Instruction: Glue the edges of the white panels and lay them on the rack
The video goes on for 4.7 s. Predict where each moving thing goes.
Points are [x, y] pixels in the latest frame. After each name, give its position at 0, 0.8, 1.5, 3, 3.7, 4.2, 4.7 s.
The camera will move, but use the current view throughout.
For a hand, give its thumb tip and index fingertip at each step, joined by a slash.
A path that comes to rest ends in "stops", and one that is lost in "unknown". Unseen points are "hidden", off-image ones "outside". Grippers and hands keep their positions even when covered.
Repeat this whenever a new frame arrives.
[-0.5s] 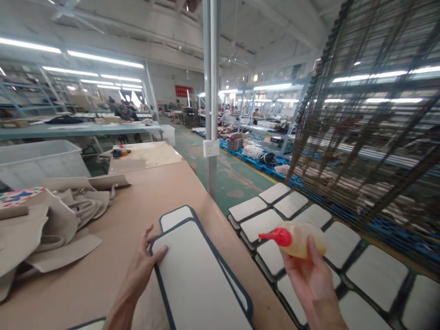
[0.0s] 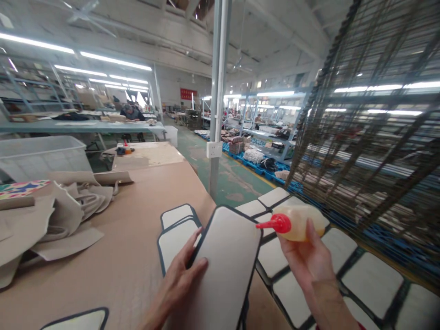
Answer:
glue squeeze bottle with red nozzle: [297, 223] outside outside outside outside outside outside
white panel with dark border: [219, 280] outside outside outside outside outside outside
left hand: [205, 262]/[202, 237] outside/[298, 315] outside outside [249, 323]/[275, 298] outside/[279, 299] outside/[286, 326]
right hand: [305, 215]/[297, 210] outside/[439, 274] outside outside outside outside outside

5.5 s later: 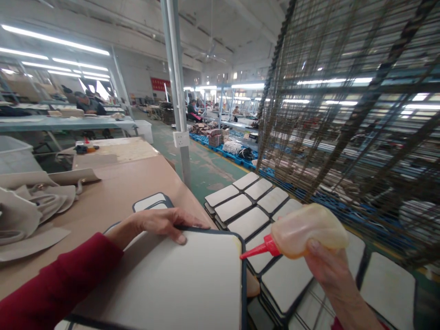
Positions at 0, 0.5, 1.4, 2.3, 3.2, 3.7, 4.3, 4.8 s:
glue squeeze bottle with red nozzle: [306, 231] [310, 241] [319, 249] [333, 258] [370, 259] [378, 265] [373, 271] [338, 252]
white panel with dark border: [168, 284] [172, 273] [177, 264] [195, 258] [224, 263] [232, 268] [235, 278] [227, 265]
left hand: [185, 246]/[209, 235] [188, 238]/[211, 227] [190, 229]/[210, 215] [202, 223]/[212, 205] [227, 232]/[226, 211] [233, 236]/[231, 215] [240, 238]/[233, 216] [229, 223]/[224, 209]
right hand: [308, 235]/[309, 214] [315, 247]/[307, 222] [320, 252]/[315, 224] [331, 256]/[346, 252] [375, 257]/[378, 250] [384, 265]/[385, 261] [379, 271]/[382, 267] [338, 250]/[342, 241]

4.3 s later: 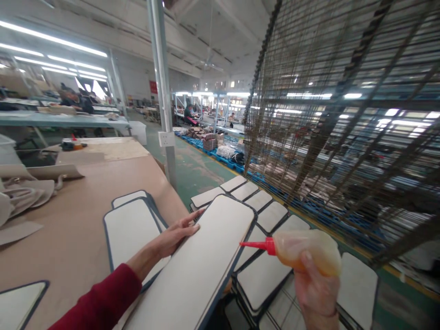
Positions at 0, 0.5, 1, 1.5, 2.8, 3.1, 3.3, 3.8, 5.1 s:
glue squeeze bottle with red nozzle: [302, 250] [278, 236] [253, 219] [243, 216] hidden hidden [265, 248] [265, 250] [263, 241]
white panel with dark border: [194, 264] [189, 254] [185, 234] [189, 223] [195, 206] [198, 205] [201, 206] [205, 207] [199, 194]
left hand: [201, 227]/[203, 210] [195, 214]/[197, 204] [189, 198]/[193, 192] [190, 188]/[195, 183] [187, 183]/[186, 179] [184, 185]/[182, 181] [185, 188]/[182, 185] [188, 191]/[185, 188] [187, 187]/[186, 185]
right hand: [304, 249]/[311, 248] [276, 233]/[284, 227] [250, 217]/[260, 217] [239, 214]/[251, 210] unknown

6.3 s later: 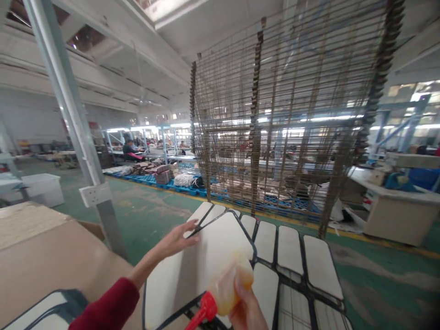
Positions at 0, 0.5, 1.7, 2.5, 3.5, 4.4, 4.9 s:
glue squeeze bottle with red nozzle: [229, 285] [286, 271] [283, 247] [285, 253] [286, 260] [271, 258] [262, 262]
white panel with dark border: [198, 268] [169, 292] [137, 329] [134, 328] [155, 318] [163, 315] [161, 319]
left hand: [197, 237]/[194, 219] [182, 250]/[191, 247] [159, 274]/[178, 270] [159, 269]/[171, 270] [166, 267]/[178, 263] [168, 273]/[178, 270] [168, 271]/[175, 268]
right hand: [240, 278]/[232, 270] [292, 269]/[280, 262] [284, 251]/[279, 222] [284, 254]/[286, 234] [281, 258]/[295, 247] [266, 256]/[279, 245] [258, 260]/[269, 251]

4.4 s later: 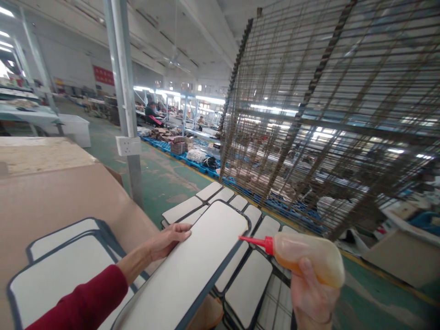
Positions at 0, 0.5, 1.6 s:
glue squeeze bottle with red nozzle: [305, 257] [295, 257] [289, 264]
left hand: [194, 236]/[199, 236] [193, 234]/[197, 233] [199, 227]/[198, 227]
right hand: [302, 254]/[315, 248] [292, 255]/[302, 249] [288, 264]/[295, 251]

